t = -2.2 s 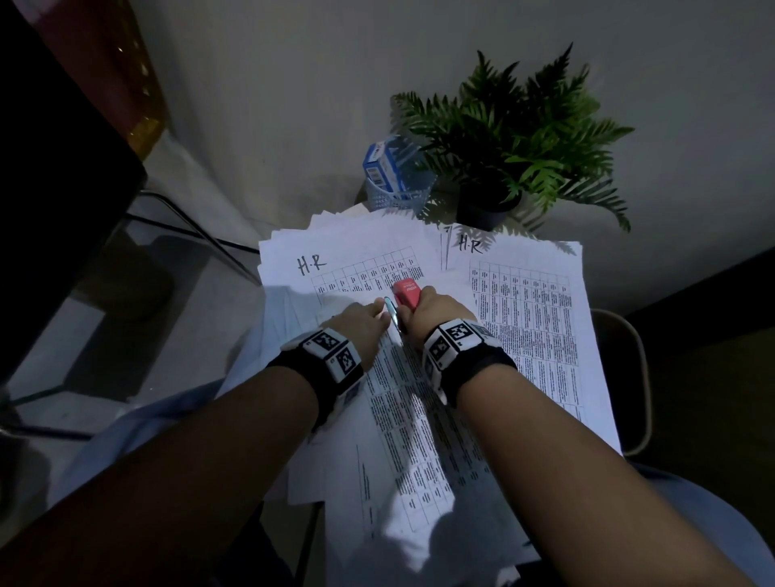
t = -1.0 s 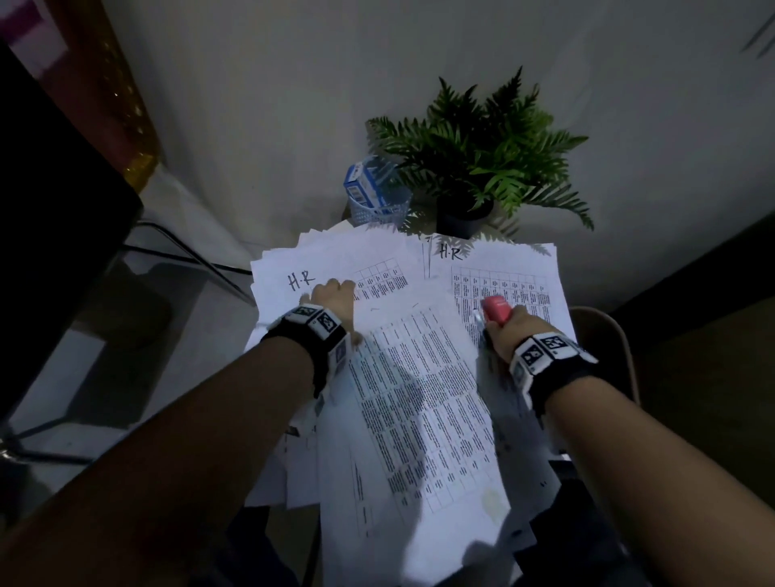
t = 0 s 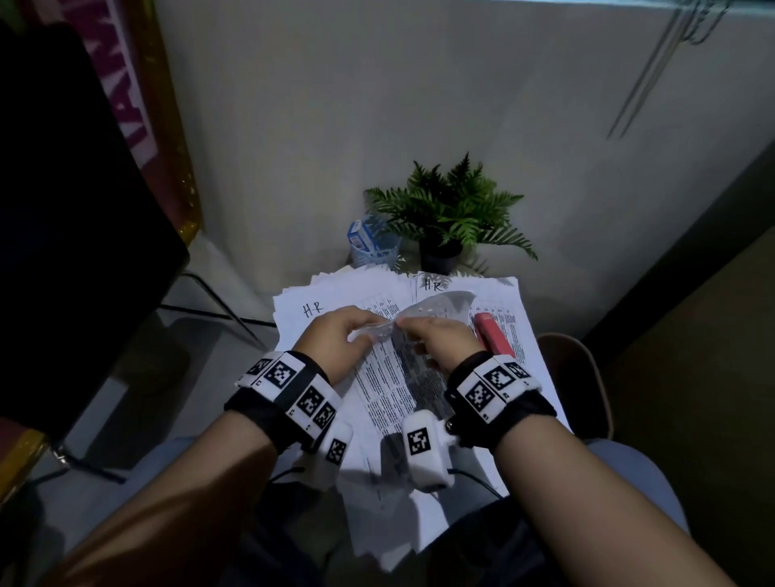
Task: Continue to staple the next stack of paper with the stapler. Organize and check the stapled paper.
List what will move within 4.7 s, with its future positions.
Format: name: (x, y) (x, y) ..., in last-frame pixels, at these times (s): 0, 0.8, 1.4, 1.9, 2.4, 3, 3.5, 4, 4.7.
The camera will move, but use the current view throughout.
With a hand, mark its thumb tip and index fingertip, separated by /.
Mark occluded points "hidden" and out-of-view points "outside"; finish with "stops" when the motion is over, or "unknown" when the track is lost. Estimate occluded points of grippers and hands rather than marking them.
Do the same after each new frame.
crumpled stack of printed sheets marked H.R: (394, 405) (408, 410) (405, 416) (421, 391) (415, 384) (397, 406) (402, 407) (408, 410) (422, 345)
left hand: (373, 334)/(384, 325) (394, 316)/(396, 320) (380, 314)/(380, 319) (368, 304)/(373, 304) (370, 302)/(370, 304) (379, 311)/(378, 320) (389, 309)/(391, 314) (384, 310)/(380, 320) (408, 239)/(396, 247)
right hand: (396, 318)/(396, 331) (412, 317)/(409, 324) (433, 289)/(431, 294) (617, 304)/(618, 309) (451, 299)/(457, 297) (409, 318)/(412, 321) (410, 316)/(412, 329) (472, 270)/(469, 278) (460, 318)/(462, 279)

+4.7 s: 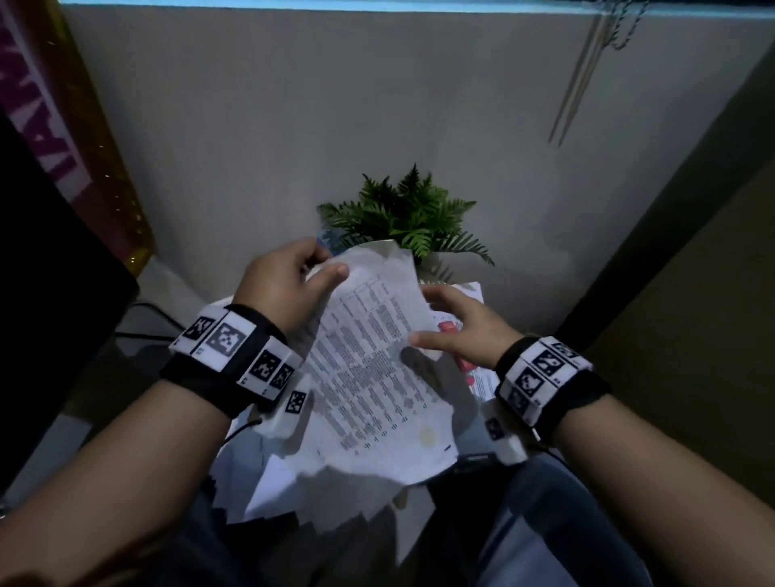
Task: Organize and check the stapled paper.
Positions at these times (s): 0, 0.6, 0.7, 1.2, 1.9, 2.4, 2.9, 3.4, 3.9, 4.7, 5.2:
red stapler: (460, 357) (460, 357) (460, 357) (460, 357) (460, 357) (460, 357) (460, 357) (460, 357) (460, 357) (443, 341) (484, 265)
crumpled stack of printed sheets marked H.R: (369, 369) (280, 313) (280, 295) (302, 332) (294, 315) (298, 337) (305, 319) (312, 317) (315, 338) (330, 337) (286, 383)
left hand: (345, 262)/(333, 271) (281, 281)/(264, 262) (274, 277)/(251, 253) (284, 297)/(256, 283) (221, 294)/(137, 256) (243, 337)/(227, 329) (245, 335)/(234, 327) (245, 337)/(233, 320) (355, 314)/(360, 289) (355, 317)/(369, 297) (352, 326)/(373, 304)
right hand: (408, 337)/(409, 296) (410, 244)/(412, 253) (419, 238)/(413, 248) (408, 284)/(419, 262) (452, 265)/(454, 264) (420, 311)/(423, 307) (414, 308)/(419, 301) (419, 302)/(421, 296) (395, 330)/(392, 327) (436, 342)/(459, 339) (480, 237)/(481, 243)

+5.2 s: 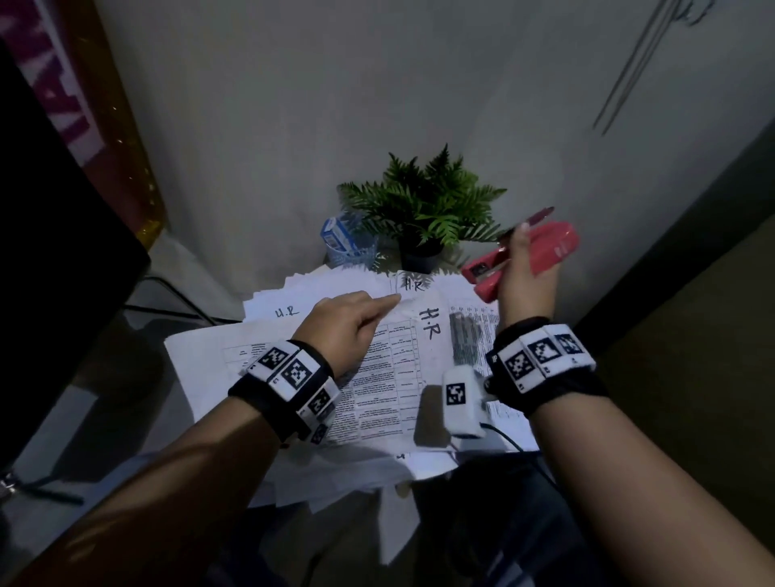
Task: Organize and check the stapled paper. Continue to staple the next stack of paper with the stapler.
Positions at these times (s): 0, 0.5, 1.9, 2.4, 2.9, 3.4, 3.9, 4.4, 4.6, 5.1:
red stapler: (523, 258) (453, 289) (485, 377) (500, 359) (488, 352) (417, 339) (434, 301) (429, 360) (408, 348) (393, 332)
crumpled stack of printed sheets marked H.R: (333, 381) (322, 415) (424, 372) (445, 353) (457, 327) stops
stack of printed sheets marked H.R: (309, 303) (309, 303) (309, 303) (309, 303) (339, 371) (331, 361) (324, 324) (385, 422) stops
left hand: (376, 314)/(399, 292) (385, 332)/(417, 303) (311, 329)/(300, 337) (319, 346)/(267, 342) (288, 350)/(277, 348) (275, 318)/(269, 312) (240, 276)/(221, 244) (330, 399)/(301, 342) (340, 356)/(328, 310) (358, 367)/(370, 330)
right hand: (520, 228)/(519, 234) (452, 255)/(448, 270) (472, 347)/(473, 367) (490, 334)/(497, 353) (472, 328)/(485, 347) (398, 316)/(413, 309) (414, 261)/(410, 283) (403, 339)/(423, 360) (389, 338)/(416, 335) (394, 348)/(406, 328)

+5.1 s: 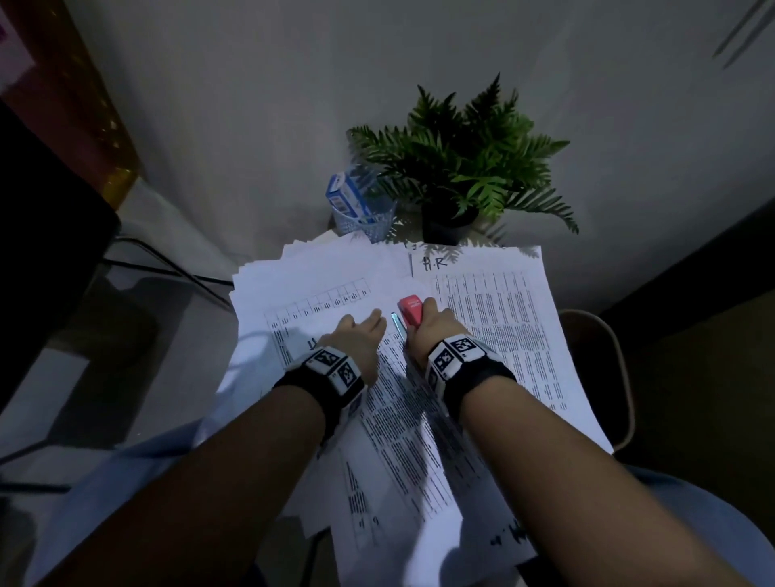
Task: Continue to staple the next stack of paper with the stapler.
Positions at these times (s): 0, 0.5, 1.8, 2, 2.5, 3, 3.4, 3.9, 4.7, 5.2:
red stapler: (412, 317) (410, 312) (365, 333) (365, 332) (367, 329) (371, 330) (451, 325) hidden hidden hidden
stack of printed sheets marked H.R: (406, 436) (410, 438) (390, 459) (392, 460) (390, 454) (393, 450) (408, 431) (401, 425) (409, 491) (415, 501)
left hand: (370, 359)/(384, 315) (370, 358)/(392, 311) (345, 362)/(345, 339) (346, 363)/(346, 338) (347, 364)/(348, 326) (348, 364)/(346, 332) (339, 343)/(329, 307) (326, 327)/(335, 314) (358, 339)/(374, 338) (390, 356)/(400, 377)
right hand: (412, 338)/(427, 313) (406, 315)/(423, 308) (362, 342)/(381, 329) (361, 341)/(380, 328) (360, 335)/(379, 326) (364, 336)/(382, 325) (443, 334)/(467, 325) (428, 305)/(447, 290) (403, 334)/(411, 339) (416, 345)/(416, 355)

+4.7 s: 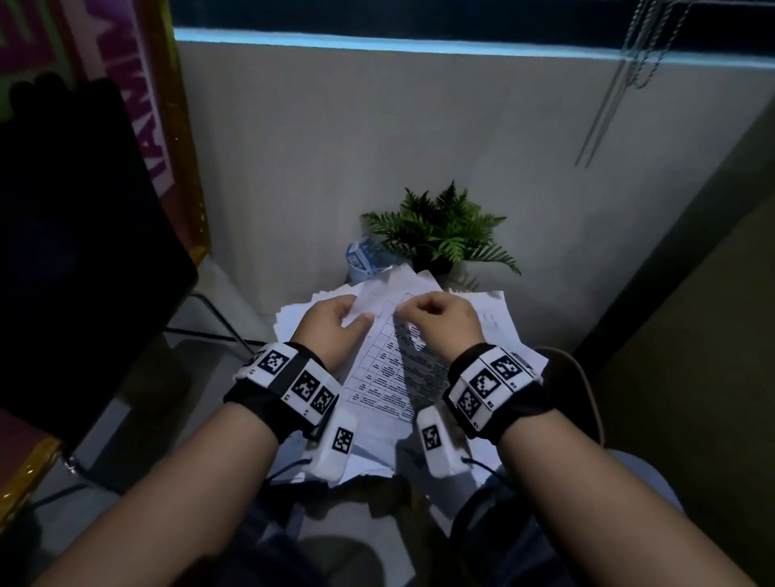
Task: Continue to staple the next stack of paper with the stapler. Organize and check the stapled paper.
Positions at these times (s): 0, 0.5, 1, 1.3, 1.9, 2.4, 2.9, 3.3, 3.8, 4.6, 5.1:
stack of printed sheets marked H.R: (400, 375) (403, 383) (418, 380) (428, 379) (438, 385) (423, 376) (415, 359) (423, 360) (417, 360) (421, 381) (414, 362)
left hand: (371, 311)/(379, 311) (389, 319)/(394, 330) (385, 304)/(371, 332) (399, 305)/(383, 329) (379, 305)/(379, 316) (387, 302)/(389, 313) (357, 331)/(363, 329) (364, 331)/(372, 327) (366, 330)/(369, 321) (351, 312)/(352, 306) (364, 280)/(371, 279)
right hand: (396, 309)/(400, 311) (404, 316)/(405, 326) (404, 305)/(405, 312) (416, 301)/(419, 306) (592, 309)/(593, 317) (435, 317)/(441, 302) (434, 287)/(452, 275) (382, 338)/(385, 350) (384, 340)/(385, 356) (572, 303)/(572, 309) (472, 304)/(481, 271)

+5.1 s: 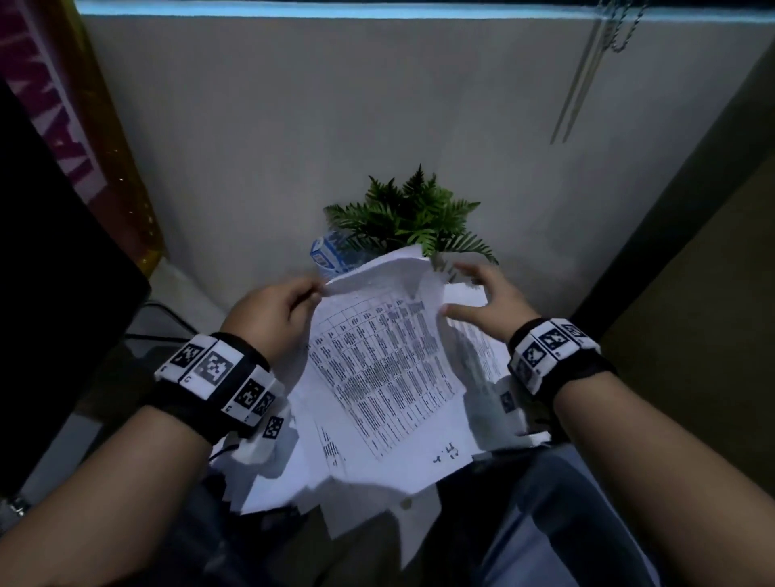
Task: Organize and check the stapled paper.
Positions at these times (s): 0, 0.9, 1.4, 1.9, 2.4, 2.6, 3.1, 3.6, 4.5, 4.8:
red stapler: (430, 372) (430, 372) (430, 372) (430, 372) (430, 372) (430, 372) (430, 372) (430, 372) (427, 258) (396, 281)
stack of printed sheets marked H.R: (381, 375) (340, 312) (351, 313) (320, 325) (341, 348) (340, 342) (330, 361) (329, 387) (321, 385) (312, 385)
left hand: (318, 290)/(327, 287) (264, 325)/(245, 278) (277, 310)/(271, 291) (282, 284)/(282, 251) (259, 357)/(223, 337) (251, 353)/(244, 339) (235, 339)/(213, 325) (352, 314)/(366, 303) (352, 318)/(371, 305) (360, 315)/(378, 300)
right hand: (443, 306)/(453, 268) (391, 277)/(414, 242) (411, 294)/(421, 249) (406, 278)/(399, 261) (418, 325)/(432, 315) (427, 321)/(433, 316) (417, 323)/(413, 317) (403, 349)/(402, 337) (431, 244)/(444, 245) (395, 257)/(407, 266)

